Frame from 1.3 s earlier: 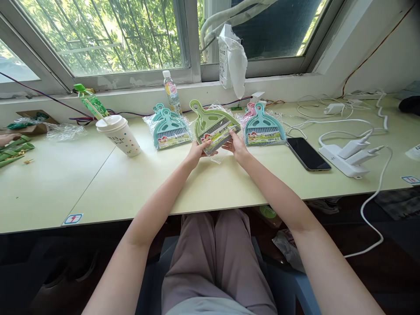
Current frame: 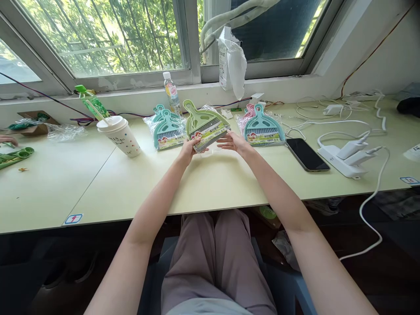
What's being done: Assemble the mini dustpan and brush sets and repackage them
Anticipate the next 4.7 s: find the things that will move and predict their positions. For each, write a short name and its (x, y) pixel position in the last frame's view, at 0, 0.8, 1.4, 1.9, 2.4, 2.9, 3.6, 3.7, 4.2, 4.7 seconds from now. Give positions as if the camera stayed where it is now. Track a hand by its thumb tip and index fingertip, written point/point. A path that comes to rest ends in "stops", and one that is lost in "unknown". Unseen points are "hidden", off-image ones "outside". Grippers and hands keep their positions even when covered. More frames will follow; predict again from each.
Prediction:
green dustpan and brush set in plastic bag: (207, 126) (203, 134) (209, 134) (211, 133) (218, 121) (211, 123) (211, 123) (210, 123) (215, 127) hidden
left hand: (201, 139)/(199, 135) (197, 141)/(198, 139) (204, 147)/(203, 144) (206, 142)/(206, 141) (211, 144)/(199, 123) (196, 132)/(197, 133) (202, 133)/(198, 132) (200, 132)/(197, 132) (208, 138)/(202, 136) (215, 147)/(214, 146)
right hand: (227, 129)/(221, 135) (222, 136)/(219, 132) (228, 131)/(226, 131) (225, 137)/(224, 128) (229, 129)/(232, 119) (223, 129)/(227, 119) (224, 128)/(227, 119) (221, 130)/(227, 119) (221, 139)/(226, 128) unknown

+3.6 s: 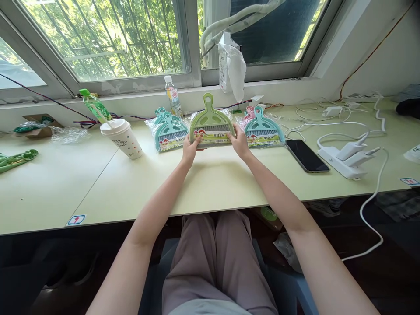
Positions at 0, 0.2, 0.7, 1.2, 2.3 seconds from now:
green dustpan and brush set in plastic bag: (211, 125) (210, 125) (215, 129) hidden (260, 129)
left hand: (202, 135)/(198, 134) (201, 134)/(197, 134) (208, 140)/(202, 138) (216, 148)/(214, 148) (212, 155)/(213, 149)
right hand: (224, 130)/(227, 121) (221, 132)/(227, 121) (221, 141)/(226, 130) unknown

